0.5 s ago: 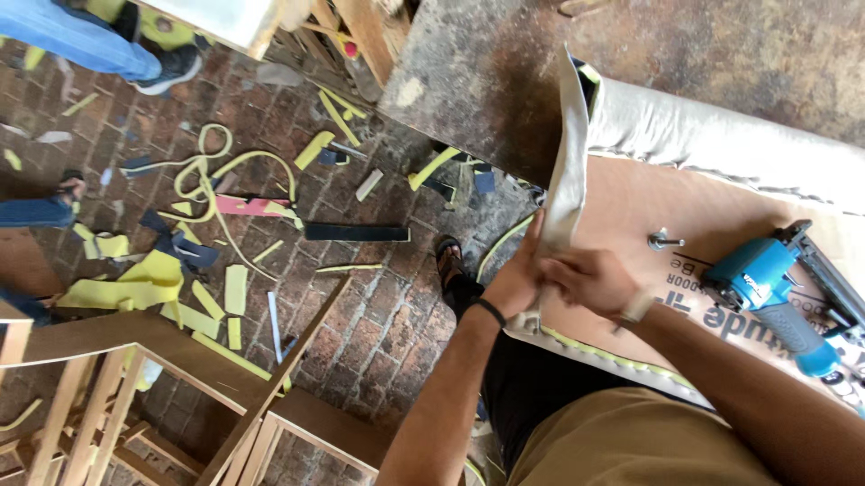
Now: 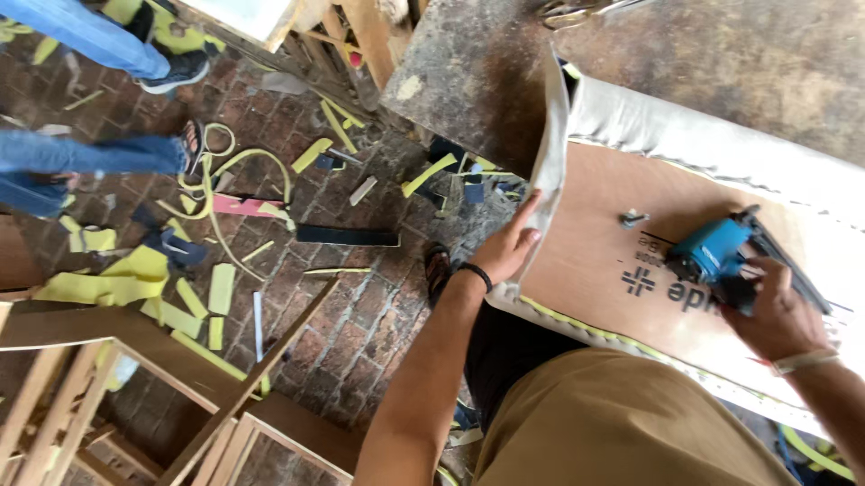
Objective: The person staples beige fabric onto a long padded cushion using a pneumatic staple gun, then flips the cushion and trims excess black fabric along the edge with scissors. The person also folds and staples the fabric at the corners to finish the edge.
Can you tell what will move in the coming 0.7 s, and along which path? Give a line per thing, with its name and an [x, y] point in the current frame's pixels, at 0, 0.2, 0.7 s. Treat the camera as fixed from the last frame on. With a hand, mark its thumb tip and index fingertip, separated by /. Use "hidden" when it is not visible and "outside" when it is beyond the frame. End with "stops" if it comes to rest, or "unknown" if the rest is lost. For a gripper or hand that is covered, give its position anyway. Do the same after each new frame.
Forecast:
blue and black pneumatic staple gun: [733, 263] [737, 269] [585, 200]
right hand: [720, 309]/[766, 264] [710, 305]/[740, 281] [594, 223]/[611, 225]

